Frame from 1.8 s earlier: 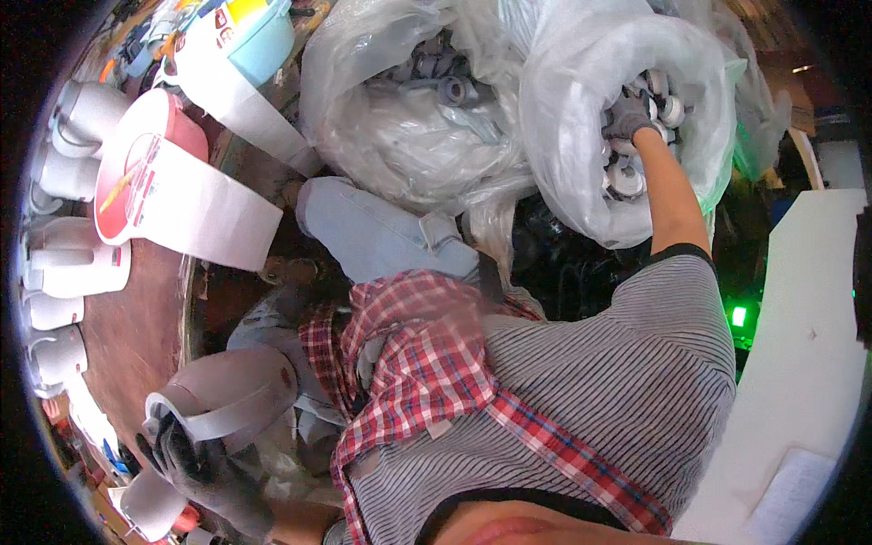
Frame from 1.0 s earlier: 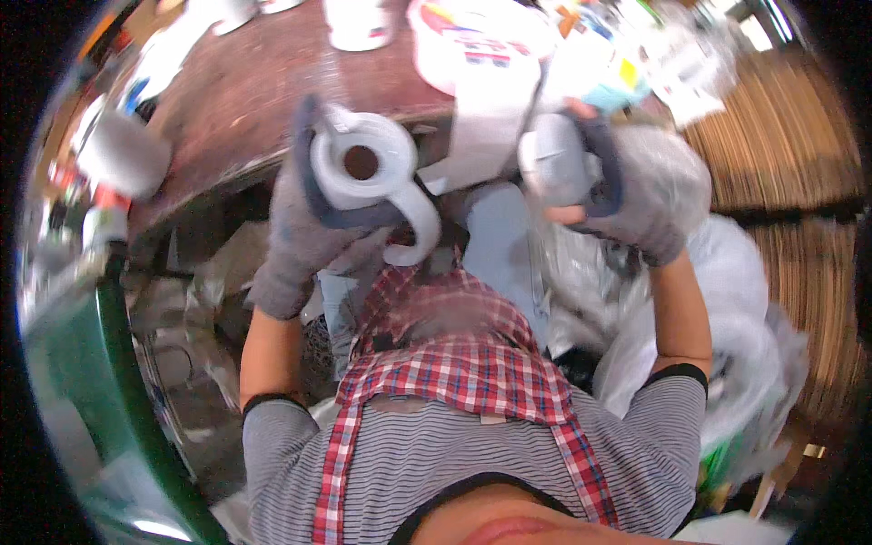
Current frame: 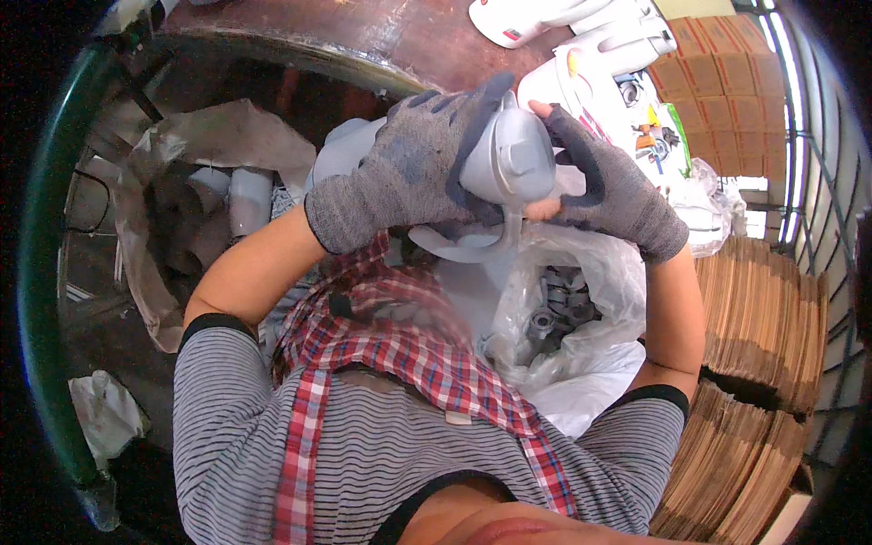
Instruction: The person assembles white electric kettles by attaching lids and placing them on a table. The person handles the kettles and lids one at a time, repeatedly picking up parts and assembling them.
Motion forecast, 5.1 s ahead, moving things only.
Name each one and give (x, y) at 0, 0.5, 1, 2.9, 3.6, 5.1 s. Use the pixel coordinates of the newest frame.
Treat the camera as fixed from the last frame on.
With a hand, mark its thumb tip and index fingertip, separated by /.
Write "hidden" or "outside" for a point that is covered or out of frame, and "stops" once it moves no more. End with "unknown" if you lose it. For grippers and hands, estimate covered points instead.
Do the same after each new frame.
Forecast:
white kettle with handle: (480, 170) (482, 167) (473, 180) outside stops
round white kettle lid: (525, 154) (529, 148) (515, 170) hidden hidden hidden
white kettle body: hidden hidden hidden hidden (287, 226) (390, 235)
left hand: (487, 209)/(506, 78) (493, 204)/(502, 76) (467, 221)/(516, 101) unknown
right hand: (533, 215)/(536, 105) (525, 194)/(547, 111) (549, 193)/(493, 184) outside (556, 323)/(553, 318) (617, 298)/(627, 266)

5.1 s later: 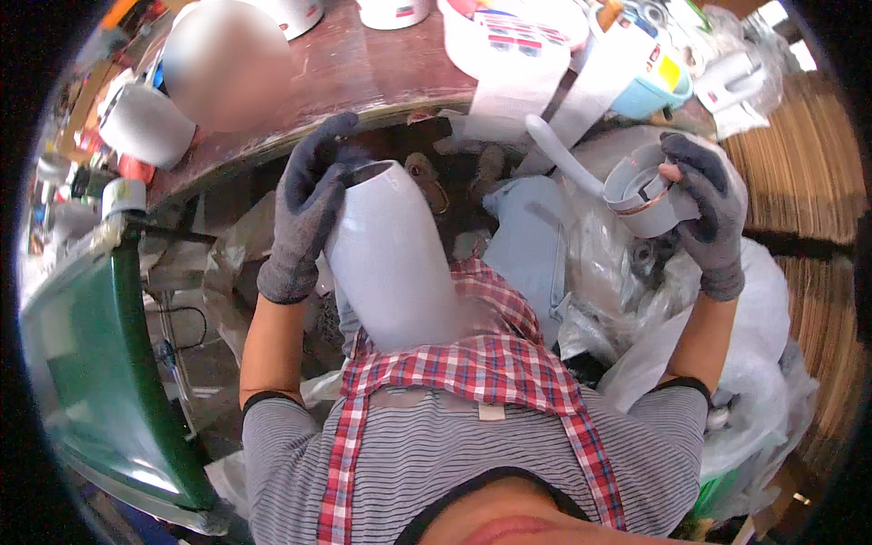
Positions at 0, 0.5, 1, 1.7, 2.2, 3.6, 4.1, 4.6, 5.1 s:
white kettle body: (390, 256) (405, 282) (378, 296) (380, 291) (382, 298) (386, 271) (378, 273) (389, 284) (391, 289)
kettle top collar with handle: (640, 188) (447, 226) (368, 211) (370, 207) (369, 200) (320, 192) (304, 202) (328, 213) (330, 211)
small red and white barcode sticker: hidden hidden hidden hidden hidden hidden hidden (358, 84) (385, 103)
left hand: (337, 168)/(336, 124) (334, 215)/(373, 142) (360, 304)/(362, 155) (399, 303)/(353, 174) (363, 256)/(301, 160) (270, 171)/(312, 174) (274, 167)/(316, 173) (275, 197)/(292, 214) (290, 221)/(305, 201)
right hand: (676, 206)/(663, 162) (447, 241)/(419, 222) (416, 256)/(345, 173) (373, 241)/(339, 159) (361, 202)/(346, 158) (521, 60)/(527, 13) (541, 52)/(537, 29) (388, 141)/(361, 110) (407, 136)/(386, 123)

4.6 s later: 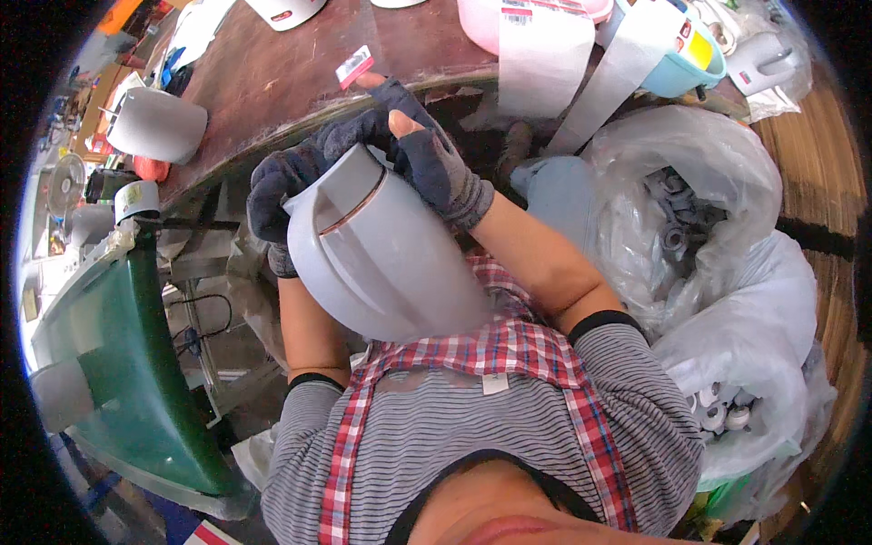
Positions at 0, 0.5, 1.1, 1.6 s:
white kettle body: (395, 259) (396, 263) (330, 250) (326, 248)
kettle top collar with handle: (334, 191) (335, 188) (230, 253) (222, 248)
small red and white barcode sticker: (354, 65) (384, 82) (415, 198) (389, 225)
left hand: (284, 178)/(302, 194) (294, 199)/(312, 180) (215, 244)/(209, 235) (217, 239)/(212, 242)
right hand: (387, 117)/(362, 90) (408, 112)/(388, 100) (425, 195)/(413, 187) (400, 221)/(390, 211)

